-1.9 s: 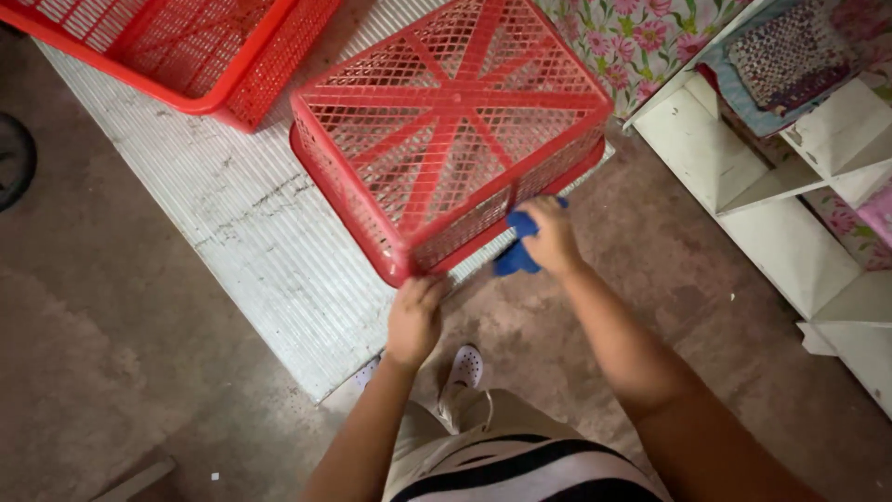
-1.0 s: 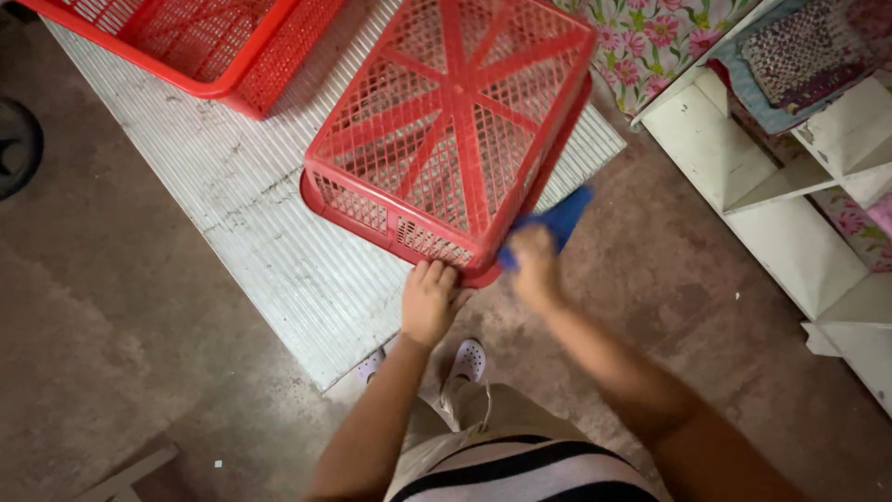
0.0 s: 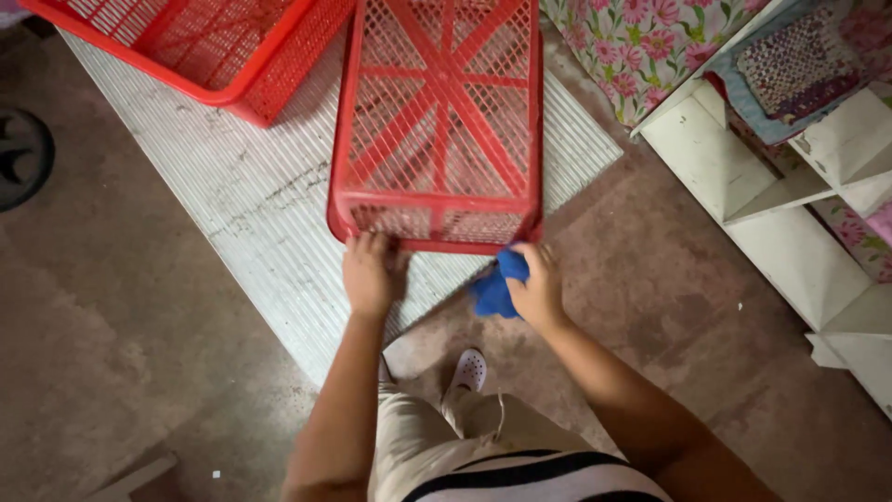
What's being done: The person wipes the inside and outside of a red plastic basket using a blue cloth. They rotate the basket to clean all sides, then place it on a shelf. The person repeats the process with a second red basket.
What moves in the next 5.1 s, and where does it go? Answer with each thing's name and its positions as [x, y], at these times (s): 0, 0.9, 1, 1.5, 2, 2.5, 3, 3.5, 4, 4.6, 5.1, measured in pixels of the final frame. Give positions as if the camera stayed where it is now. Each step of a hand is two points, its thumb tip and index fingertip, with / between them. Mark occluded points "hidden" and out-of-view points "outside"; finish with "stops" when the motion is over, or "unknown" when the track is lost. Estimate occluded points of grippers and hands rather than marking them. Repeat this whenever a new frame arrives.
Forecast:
dark red plastic lattice basket: [440, 100] [438, 120] [435, 117] [441, 109] [436, 144] [421, 152] [416, 148] [467, 124] [423, 106] [423, 108] [417, 121]
blue cloth: [499, 286] [472, 285] [442, 291] [553, 232] [563, 191] [550, 186] [533, 194] [545, 239] [448, 245] [464, 237] [538, 209]
left hand: [411, 256]/[394, 244] [400, 262]/[388, 253] [375, 253]/[355, 238] [496, 249]/[471, 198] [417, 273]/[410, 216] [405, 278]/[388, 199] [403, 268]/[332, 230] [394, 150]/[346, 111] [434, 159]/[452, 142] [447, 180]/[456, 163] [373, 204]/[335, 185]
right hand: [509, 271]/[509, 251] [473, 291]/[466, 275] [438, 305]/[430, 288] [578, 207]/[599, 193] [565, 185]/[589, 174] [557, 175]/[559, 153] [549, 158]/[554, 138] [569, 214]/[607, 203] [437, 247]/[438, 230] [484, 214]/[495, 192] [540, 191]/[559, 166]

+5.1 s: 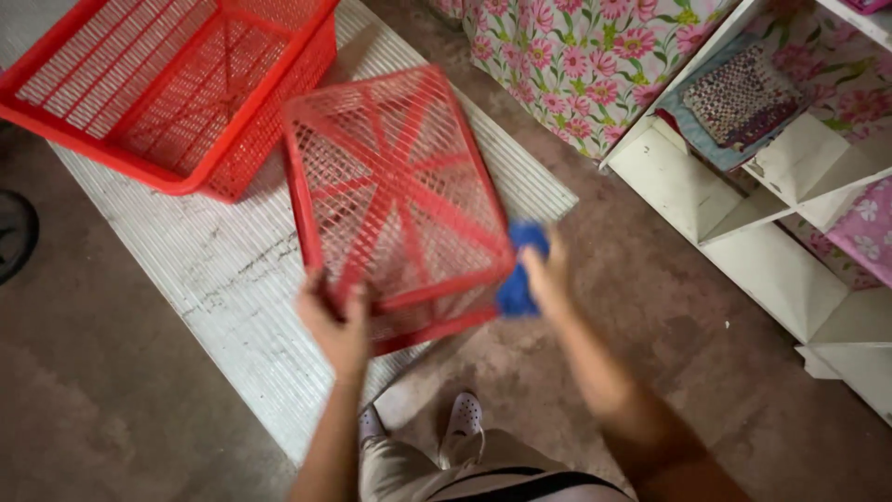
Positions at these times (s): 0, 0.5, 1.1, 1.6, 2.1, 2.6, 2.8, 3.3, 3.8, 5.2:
dark red plastic lattice basket: [396, 199] [360, 209] [367, 214] [355, 227] [364, 237] [361, 222] [348, 227] [346, 228] [370, 226] [386, 241]
blue cloth: [523, 269] [411, 321] [488, 180] [470, 165] [417, 172] [316, 233] [360, 159] [289, 215] [377, 235] [511, 265]
left hand: [358, 285]/[319, 270] [363, 257]/[357, 235] [424, 317]/[416, 250] [348, 317]/[353, 279] [291, 295]/[270, 260] [211, 304]/[200, 274] [246, 300]/[221, 269] [271, 307]/[249, 272] [294, 278]/[306, 249] [450, 289]/[465, 239]
right hand: [522, 253]/[539, 225] [392, 321]/[394, 294] [482, 144]/[494, 125] [416, 140]/[427, 111] [390, 216]/[370, 198] [288, 336]/[255, 311] [358, 209]/[344, 157] [300, 261]/[284, 236] [372, 298]/[361, 265] [488, 279]/[512, 262]

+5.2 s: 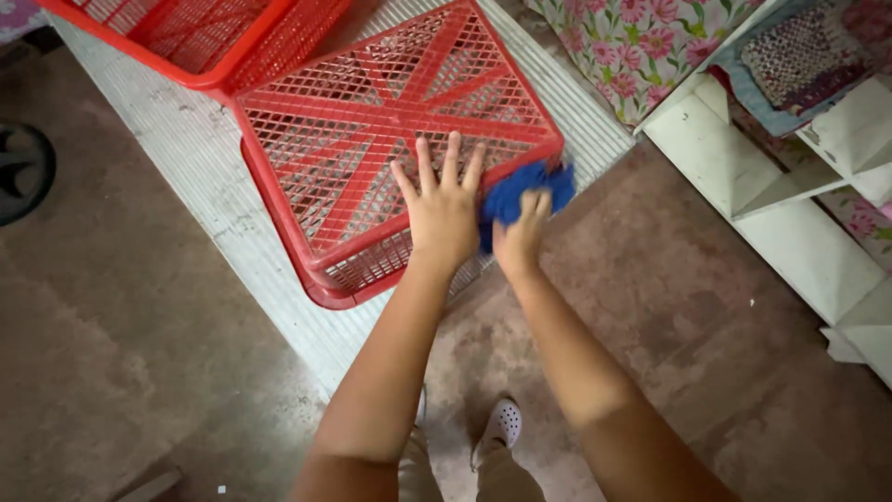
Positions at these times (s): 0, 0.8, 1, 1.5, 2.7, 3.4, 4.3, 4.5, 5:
dark red plastic lattice basket: [400, 146] [427, 160] [464, 131] [419, 126] [427, 120] [409, 170] [407, 185] [398, 195] [399, 196]
blue cloth: [524, 195] [573, 246] [555, 304] [432, 259] [518, 204] [504, 257] [523, 267] [548, 241] [525, 249]
left hand: [463, 202]/[481, 149] [496, 209]/[503, 190] [491, 210]/[503, 198] [380, 177]/[384, 165] [460, 239]/[475, 187] [373, 277]/[393, 229] [409, 313]/[422, 245] [390, 317]/[395, 247] [444, 258]/[458, 223]
right hand: [499, 211]/[525, 191] [585, 237]/[591, 230] [563, 294]/[564, 286] [434, 274]/[431, 249] [504, 225]/[509, 215] [496, 271]/[535, 256] [524, 271]/[541, 259] [532, 248]/[562, 235] [516, 252]/[529, 235]

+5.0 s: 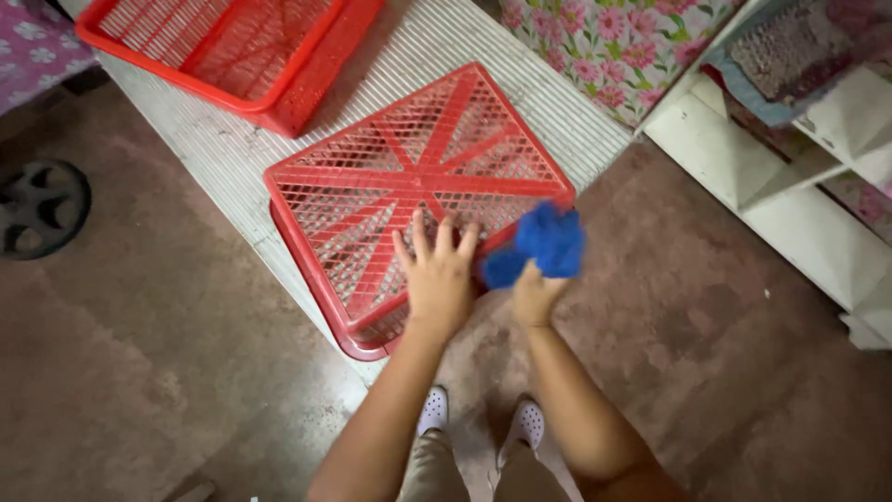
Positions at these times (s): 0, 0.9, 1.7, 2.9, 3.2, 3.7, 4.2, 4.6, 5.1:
dark red plastic lattice basket: [418, 202] [460, 145] [448, 132] [426, 115] [425, 110] [417, 105] [420, 101] [421, 104] [434, 99]
blue cloth: [541, 244] [522, 279] [525, 237] [456, 253] [368, 260] [346, 276] stops
left hand: [465, 257]/[476, 223] [400, 203]/[441, 166] [470, 258]/[476, 197] [366, 246]/[389, 194] [336, 248]/[329, 231] [396, 225]/[387, 180] [397, 203]/[393, 179] [407, 206]/[395, 180] [403, 189]/[406, 167]
right hand: [532, 248]/[544, 231] [505, 279]/[532, 279] [521, 249]/[544, 233] [451, 285]/[452, 263] [363, 323]/[367, 268] [455, 218]/[456, 183] [451, 218]/[451, 180] [451, 220]/[448, 184] [458, 213]/[459, 183]

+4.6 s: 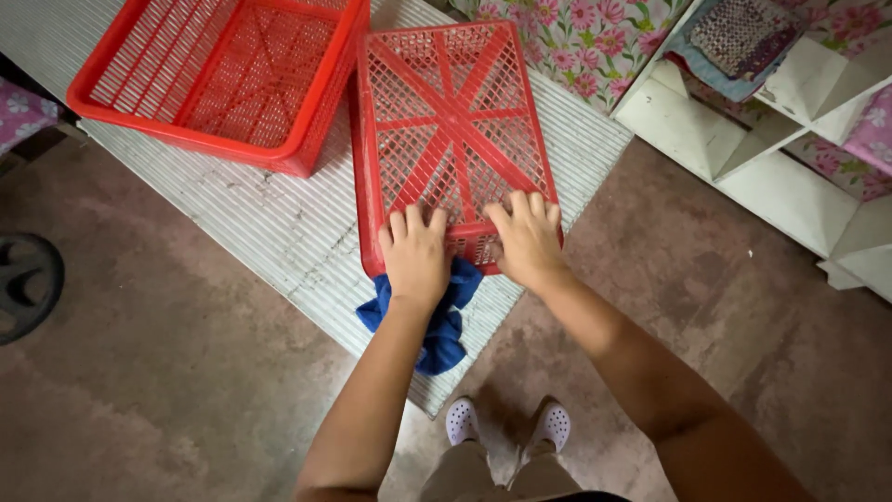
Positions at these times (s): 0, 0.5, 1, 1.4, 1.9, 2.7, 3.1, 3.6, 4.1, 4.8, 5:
dark red plastic lattice basket: [453, 139] [470, 134] [546, 179] [641, 232] [850, 312] outside outside outside outside outside outside
left hand: [451, 243]/[438, 220] [448, 228]/[449, 205] [494, 233]/[512, 190] [574, 294]/[599, 250] [724, 371]/[785, 324] outside outside outside outside outside outside
right hand: [494, 250]/[489, 215] [503, 242]/[503, 213] [589, 247]/[576, 216] [653, 318]/[664, 288] [853, 427]/[878, 404] outside outside outside outside outside outside

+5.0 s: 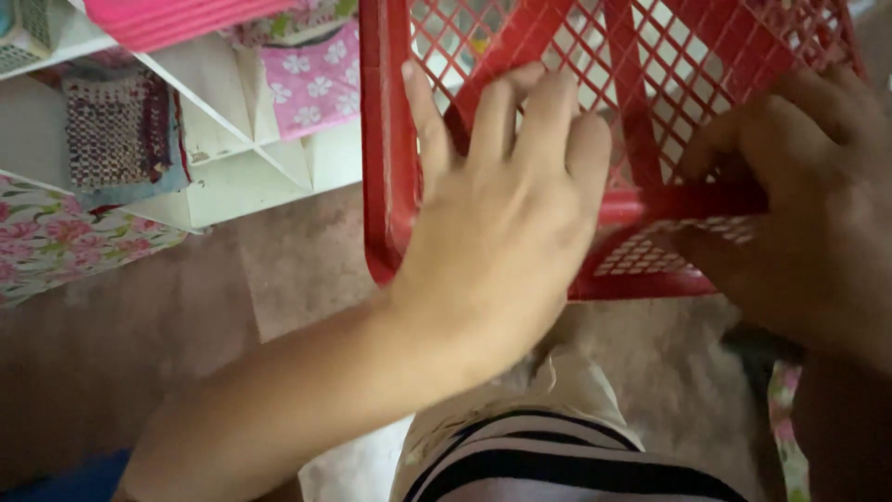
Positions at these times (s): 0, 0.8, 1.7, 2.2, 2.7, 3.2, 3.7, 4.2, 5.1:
dark red plastic lattice basket: [613, 112] outside outside outside outside outside outside outside hidden
left hand: [560, 172]/[574, 150] outside outside outside outside outside outside outside [345, 196]/[269, 147]
right hand: [665, 225]/[705, 167] outside outside outside outside outside outside outside [391, 140]/[318, 69]

